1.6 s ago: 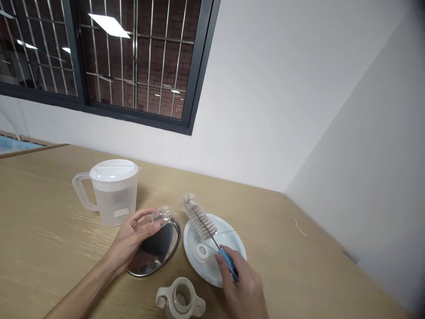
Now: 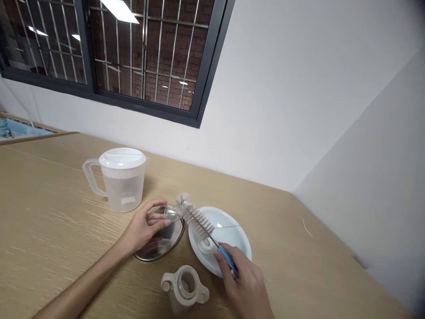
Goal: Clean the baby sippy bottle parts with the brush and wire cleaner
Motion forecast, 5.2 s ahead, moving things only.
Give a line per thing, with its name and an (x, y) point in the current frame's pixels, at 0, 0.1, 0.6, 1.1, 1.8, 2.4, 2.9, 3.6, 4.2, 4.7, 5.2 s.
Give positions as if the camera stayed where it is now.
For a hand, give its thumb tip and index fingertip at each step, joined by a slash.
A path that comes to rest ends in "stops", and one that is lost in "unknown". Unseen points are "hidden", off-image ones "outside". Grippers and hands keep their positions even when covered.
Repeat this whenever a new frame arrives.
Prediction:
bottle brush with blue handle: (207, 233) (211, 231) (213, 230) (217, 228) (212, 229) (204, 233) (209, 233) (214, 230) (207, 236) (207, 232) (213, 231)
clear plastic bottle cap: (171, 214) (172, 214) (170, 213) (171, 214) (170, 213) (169, 214) (171, 215) (172, 213) (171, 215) (170, 215) (167, 203)
left hand: (170, 220)/(166, 205) (169, 219)/(167, 205) (167, 217)/(166, 202) (168, 219)/(166, 201) (168, 217)/(166, 202) (167, 219)/(162, 200) (168, 220)/(164, 201) (166, 218)/(164, 201) (168, 220)/(164, 202) (168, 219)/(163, 201) (162, 204)/(164, 201)
right hand: (222, 255)/(219, 247) (222, 252)/(221, 245) (225, 257)/(224, 247) (227, 252)/(227, 241) (223, 255)/(223, 244) (218, 255)/(219, 244) (222, 253)/(220, 244) (225, 255)/(224, 246) (220, 256)/(219, 246) (221, 254)/(219, 245) (223, 253)/(222, 243)

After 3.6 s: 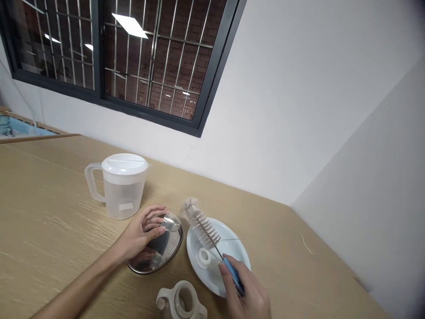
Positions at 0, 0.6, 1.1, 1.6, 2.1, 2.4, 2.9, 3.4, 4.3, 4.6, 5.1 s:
bottle brush with blue handle: (213, 243) (206, 249) (206, 245) (212, 243) (211, 245) (210, 243) (207, 246) (206, 249) (194, 253) (196, 252) (195, 260)
clear plastic bottle cap: (171, 222) (169, 225) (168, 225) (166, 211) (166, 211) (169, 218) (166, 224) (165, 223) (160, 225) (160, 225) (165, 237)
left hand: (165, 227)/(163, 209) (166, 230)/(163, 210) (167, 229)/(162, 210) (161, 212)/(163, 209) (161, 211)/(166, 215) (165, 221)/(166, 215) (167, 230)/(161, 206) (165, 231)/(160, 206) (158, 232)/(165, 217) (157, 234)/(164, 215) (160, 243)/(174, 225)
right hand: (224, 270)/(223, 260) (219, 272)/(218, 260) (220, 269)/(218, 259) (222, 268)/(221, 257) (221, 270)/(221, 259) (222, 270)/(222, 258) (218, 271)/(218, 259) (218, 274)/(217, 263) (214, 278)/(210, 264) (214, 277)/(210, 263) (212, 278)/(208, 271)

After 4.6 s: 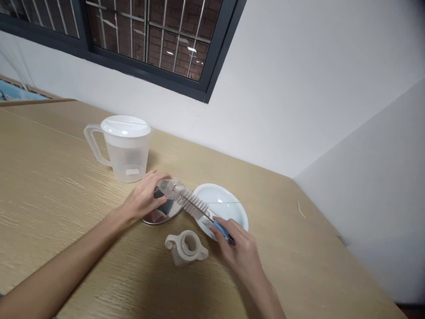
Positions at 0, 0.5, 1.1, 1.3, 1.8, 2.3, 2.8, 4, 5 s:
clear plastic bottle cap: (166, 187) (171, 197) (170, 192) (170, 193) (170, 193) (165, 188) (165, 190) (162, 190) (163, 194)
left hand: (164, 195)/(169, 178) (167, 202)/(179, 187) (166, 198)/(176, 182) (167, 199)/(176, 183) (168, 200)/(178, 185) (165, 195)/(171, 176) (165, 197)/(173, 180) (164, 200)/(171, 176) (167, 205)/(175, 181)
right hand: (216, 229)/(213, 219) (214, 230)/(210, 225) (217, 228)/(218, 221) (221, 229)/(218, 226) (224, 228)/(220, 226) (228, 225)/(228, 220) (227, 229)/(228, 231) (231, 227)/(229, 218) (230, 225)/(230, 224)

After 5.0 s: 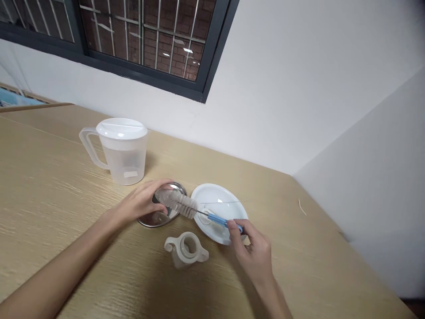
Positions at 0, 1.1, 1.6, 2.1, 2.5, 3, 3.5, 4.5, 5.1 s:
bottle brush with blue handle: (199, 212) (202, 213) (203, 214) (203, 216) (203, 212) (206, 212) (201, 213) (200, 211) (226, 194)
clear plastic bottle cap: (162, 196) (163, 197) (164, 198) (164, 198) (161, 197) (161, 199) (161, 196) (154, 189) (154, 189)
left hand: (166, 207)/(173, 182) (170, 212)/(173, 181) (171, 213)/(173, 180) (167, 215)/(171, 179) (167, 213)/(169, 176) (168, 209)/(169, 178) (166, 207)/(169, 175) (162, 199)/(165, 175) (166, 196)/(162, 176)
right hand: (230, 225)/(230, 224) (235, 225)/(235, 225) (237, 227)/(235, 231) (235, 228)/(233, 232) (236, 228)/(238, 221) (236, 225)/(236, 217) (230, 226)/(230, 224) (222, 230)/(225, 233) (240, 219)/(243, 221)

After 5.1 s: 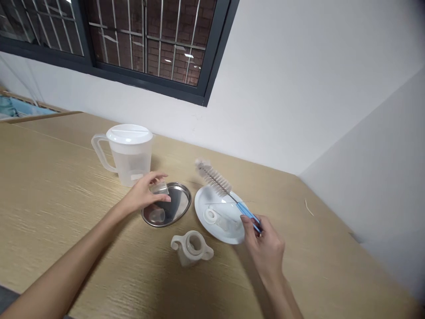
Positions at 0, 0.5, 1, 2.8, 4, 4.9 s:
bottle brush with blue handle: (228, 194) (233, 192) (251, 189) hidden (248, 190) (216, 205)
clear plastic bottle cap: (160, 190) (165, 200) (168, 212) stops
white screw ring: (211, 215) (211, 215) (211, 215) (215, 197) (173, 186) (176, 187)
left hand: (171, 197)/(167, 178) (174, 204)/(167, 191) (167, 184)/(162, 194) (218, 206)/(215, 190) (176, 192)/(173, 177) (178, 195)/(173, 177)
right hand: (243, 218)/(247, 221) (248, 215)/(250, 221) (264, 210)/(261, 222) unknown

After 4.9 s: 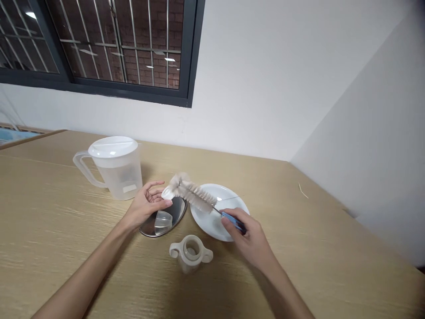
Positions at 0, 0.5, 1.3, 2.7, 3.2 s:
left hand: (170, 202)/(164, 184) (170, 202)/(160, 183) (172, 204)/(161, 185) (167, 190)/(168, 187) (166, 190)/(169, 191)

